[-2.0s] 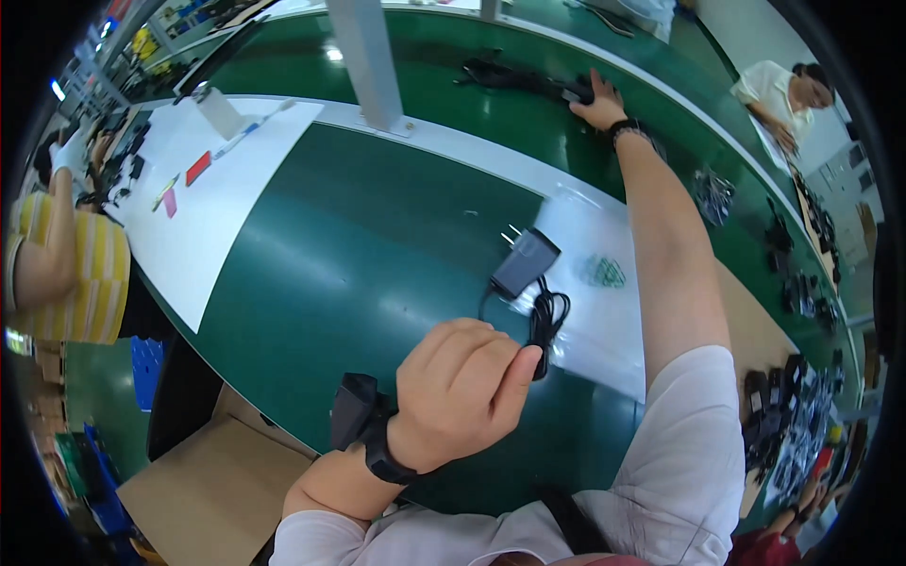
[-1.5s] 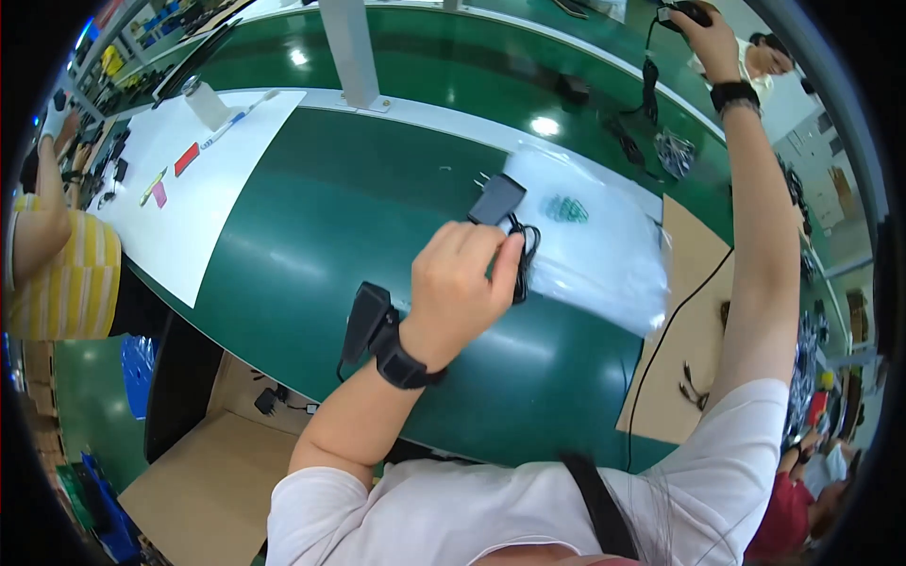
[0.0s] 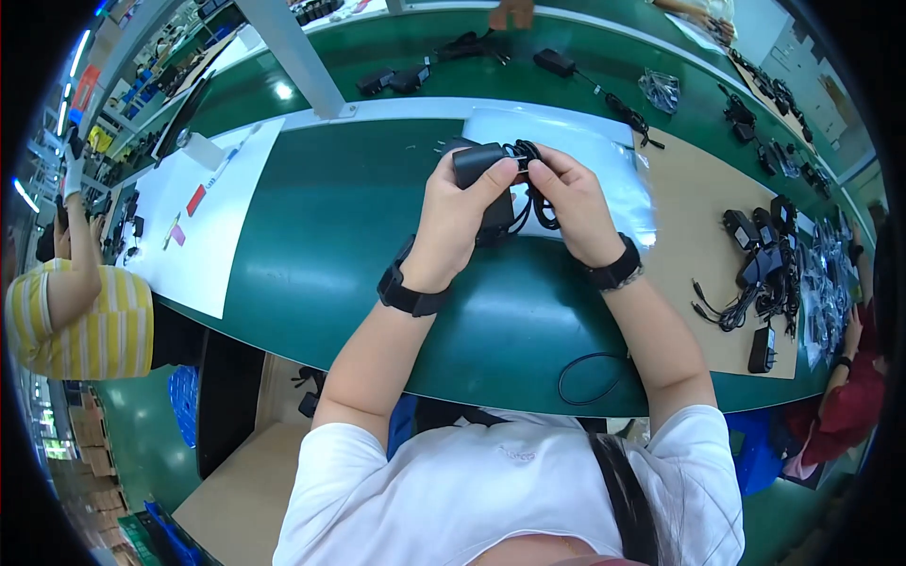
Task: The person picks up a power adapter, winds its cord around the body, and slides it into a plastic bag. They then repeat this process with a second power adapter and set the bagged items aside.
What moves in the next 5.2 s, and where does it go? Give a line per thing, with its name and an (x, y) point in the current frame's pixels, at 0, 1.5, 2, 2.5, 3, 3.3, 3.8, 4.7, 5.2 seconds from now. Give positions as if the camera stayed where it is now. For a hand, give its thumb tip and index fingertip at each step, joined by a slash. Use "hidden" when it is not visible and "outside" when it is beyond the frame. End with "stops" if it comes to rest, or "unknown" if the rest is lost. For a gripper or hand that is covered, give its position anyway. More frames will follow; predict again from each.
black power adapter with cord: (481, 164) (461, 215) (519, 296) (460, 201) (536, 186) (694, 172) (693, 188) (627, 166) (584, 213)
clear plastic bag: hidden hidden hidden hidden hidden (564, 182) (585, 178) (578, 215) (573, 211)
left hand: (505, 157)/(494, 151) (509, 218)/(461, 182) (546, 276)/(533, 249) (505, 203)/(468, 184) (562, 184)/(554, 162) (614, 191)/(588, 160) (571, 164)/(556, 163) (583, 200)/(572, 210) (573, 185)/(568, 185)
right hand: (536, 160)/(521, 144) (532, 176)/(496, 187) (527, 186)/(498, 188) (529, 197)/(500, 176) (553, 232)/(577, 162) (702, 185)/(689, 190) (698, 201)/(694, 192) (642, 176)/(629, 171) (586, 232)/(595, 192)

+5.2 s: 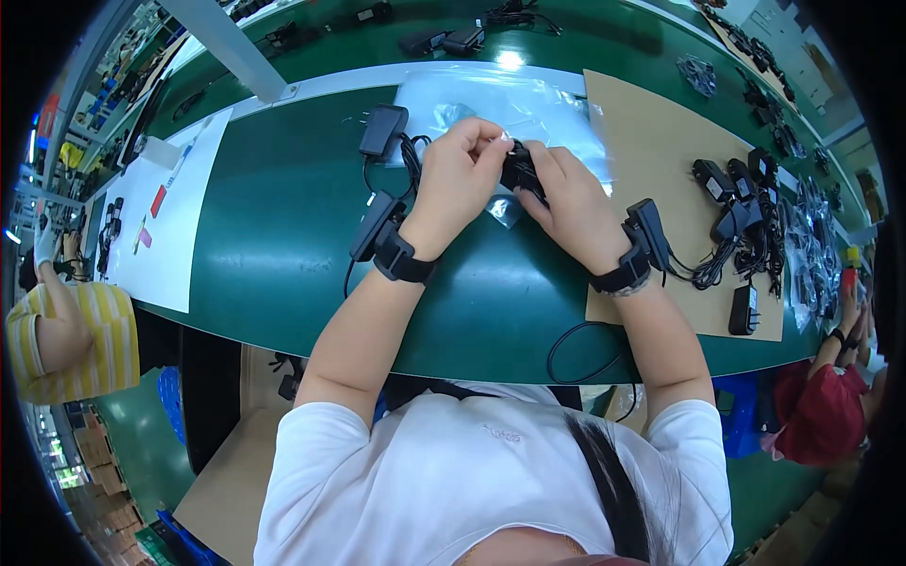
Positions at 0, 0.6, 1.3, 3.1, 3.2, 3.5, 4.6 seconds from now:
black power adapter with cord: (520, 168) (526, 152) (500, 110) (439, 138) (440, 137) (398, 133) (476, 173)
clear plastic bag: (501, 167) (507, 170) (485, 89) (474, 133) (475, 133) (454, 110) (476, 157)
left hand: (503, 139)/(499, 140) (502, 135)/(500, 133) (529, 166)/(528, 160) (465, 146)/(446, 118) (469, 149)/(451, 120) (425, 129)/(415, 109) (427, 121)/(426, 140)
right hand: (524, 189)/(530, 145) (528, 173)/(539, 124) (525, 140)/(532, 97) (528, 132)/(568, 46) (528, 122)/(570, 46) (597, 82)/(596, 49) (504, 140)/(476, 151)

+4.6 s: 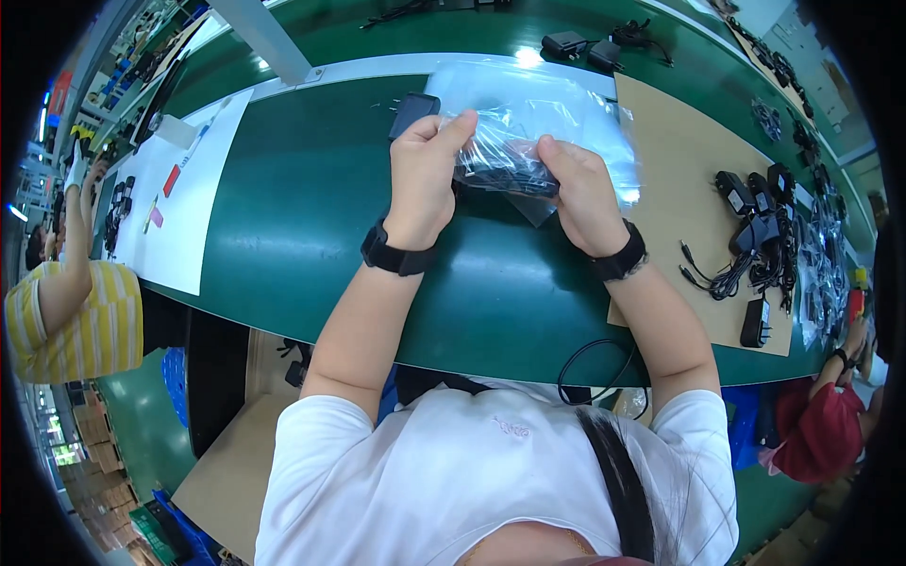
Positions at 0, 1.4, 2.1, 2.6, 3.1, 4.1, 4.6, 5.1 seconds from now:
black power adapter with cord: (503, 168) (769, 131) stops
black power adapter with cord: (604, 54) (629, 68) (704, 1) (836, 111) (689, 19) (466, 125) (457, 142) (423, 138)
clear plastic bag: (505, 153) (769, 131) stops
left hand: (469, 112)/(466, 132) (447, 126)/(433, 127) (463, 135)/(449, 137) (483, 139)/(470, 143) (606, 97)/(593, 28) (504, 132)/(493, 120) (504, 158)/(486, 139) (476, 149)/(428, 126)
right hand: (544, 138)/(514, 147) (643, 74)/(627, 54) (694, 23)/(715, 13) (808, 116)/(825, 110) (803, 96)/(745, 150) (525, 133)/(522, 93) (500, 160)/(501, 106) (504, 173)/(505, 108)

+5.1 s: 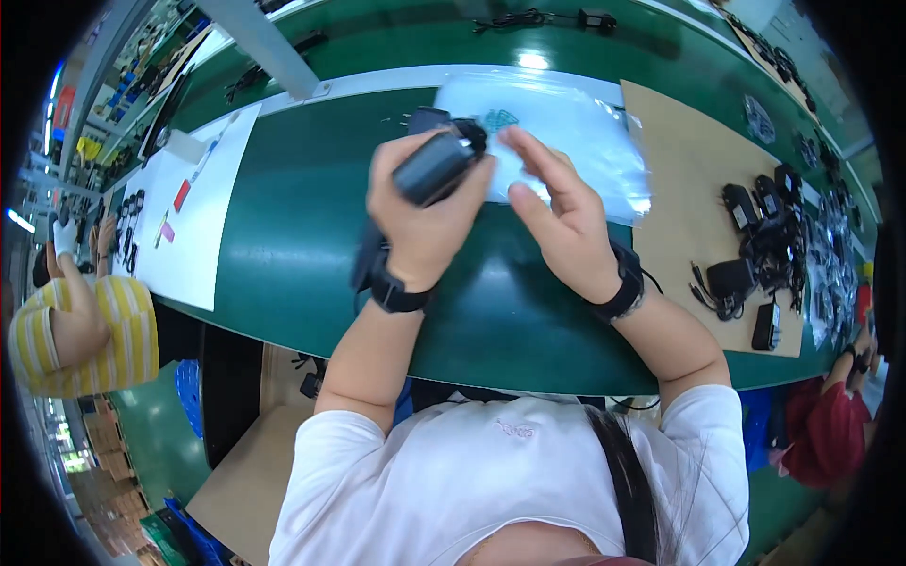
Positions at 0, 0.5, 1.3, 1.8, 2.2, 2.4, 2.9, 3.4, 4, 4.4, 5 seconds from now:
black power adapter with cord: (435, 166) (465, 206) (808, 153) (665, 119) (601, 169) (587, 181) (574, 204) (525, 163) (510, 186) (496, 171) (531, 157)
clear plastic bag: (541, 154) (541, 154) (557, 152) (546, 170) (555, 208) (536, 188) (532, 145) (526, 148) (540, 185) (510, 183) (536, 169)
left hand: (487, 171)/(438, 149) (534, 210)/(489, 180) (570, 201)/(555, 183) (538, 198)/(530, 200) (570, 225)/(554, 218) (570, 214)/(549, 222) (567, 193)/(557, 190) (584, 213)/(577, 207) (497, 120)/(522, 141) (453, 156)/(466, 145) (519, 177)/(495, 140)
right hand: (516, 194)/(514, 128) (529, 167)/(500, 155) (865, 205)/(854, 189) (700, 125)/(669, 113) (635, 164)/(605, 156) (616, 178)/(592, 172) (557, 219)/(571, 178) (543, 185)/(574, 120) (522, 179)/(523, 129) (504, 191)/(510, 146) (560, 170)/(558, 139)

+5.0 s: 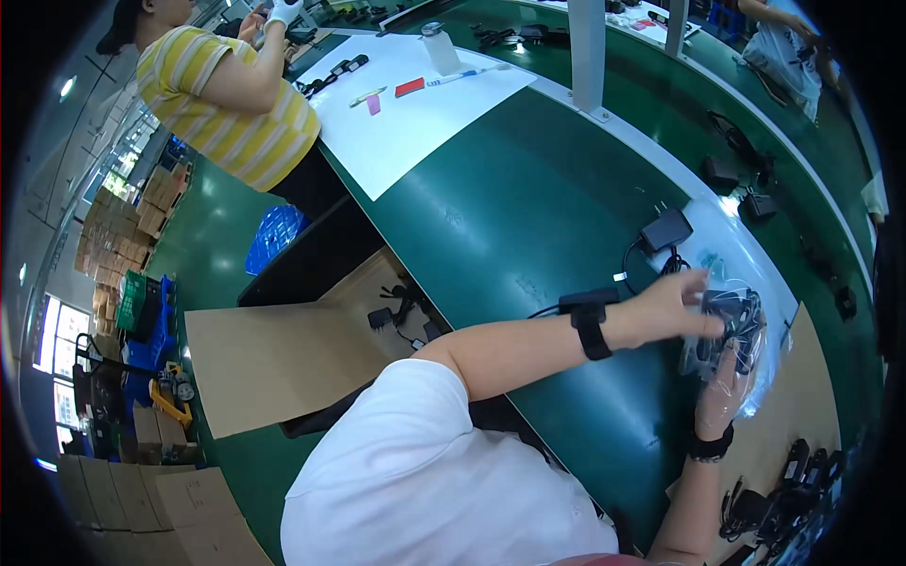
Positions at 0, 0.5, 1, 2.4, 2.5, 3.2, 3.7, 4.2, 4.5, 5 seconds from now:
black power adapter with cord: (728, 317) (720, 308) (714, 321) (705, 295) (710, 324) (712, 352) (720, 330) (836, 290) (853, 288) (846, 319)
black power adapter with cord: (757, 207) (757, 207) (757, 207) (757, 207) (757, 207) (757, 207) (757, 207) (757, 207) (757, 207) (860, 273)
clear plastic bag: (728, 331) (721, 328) (719, 350) (724, 309) (738, 331) (724, 346) (729, 322) (834, 288) (853, 288) (846, 319)
left hand: (715, 327)/(714, 282) (716, 330)/(725, 307) (710, 331)/(720, 306) (707, 320)/(717, 261) (713, 353)/(733, 292) (698, 329)/(700, 315) (704, 282)/(687, 290) (681, 255)/(672, 247) (680, 261)/(672, 255) (677, 265)/(672, 259)
right hand: (737, 343)/(749, 318) (716, 340)/(738, 299) (719, 355)/(731, 309) (752, 376)/(742, 292) (754, 354)/(735, 300) (719, 343)/(713, 333) (719, 333)/(716, 307) (803, 299)/(796, 276) (843, 308)/(849, 290) (839, 292)/(854, 281)

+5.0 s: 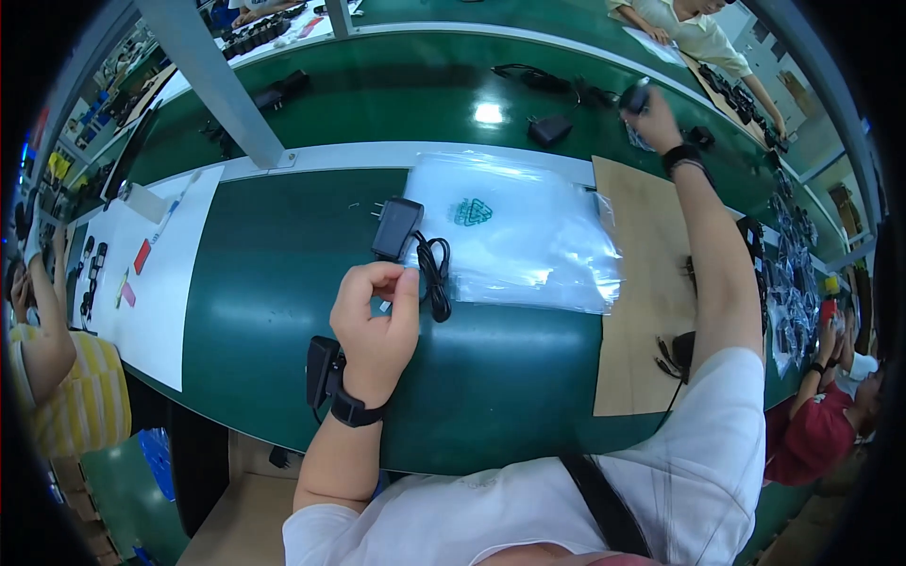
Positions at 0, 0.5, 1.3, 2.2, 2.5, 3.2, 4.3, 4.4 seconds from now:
black power adapter with cord: (636, 98) (363, 380) (425, 321) (376, 292) (428, 329) (546, 246) (640, 275) (632, 269)
left hand: (408, 272)/(398, 272) (447, 292)/(452, 230) (487, 296)/(483, 264) (432, 301)/(370, 269) (485, 346)/(437, 311) (549, 289)/(533, 227) (526, 249)/(491, 246) (529, 256)/(494, 250)
right hand: (626, 112)/(636, 91) (469, 364)/(476, 240) (485, 305)/(465, 239) (502, 280)/(487, 236) (489, 263)/(454, 270) (553, 290)/(559, 228) (625, 243)/(605, 228) (619, 240)/(597, 226)

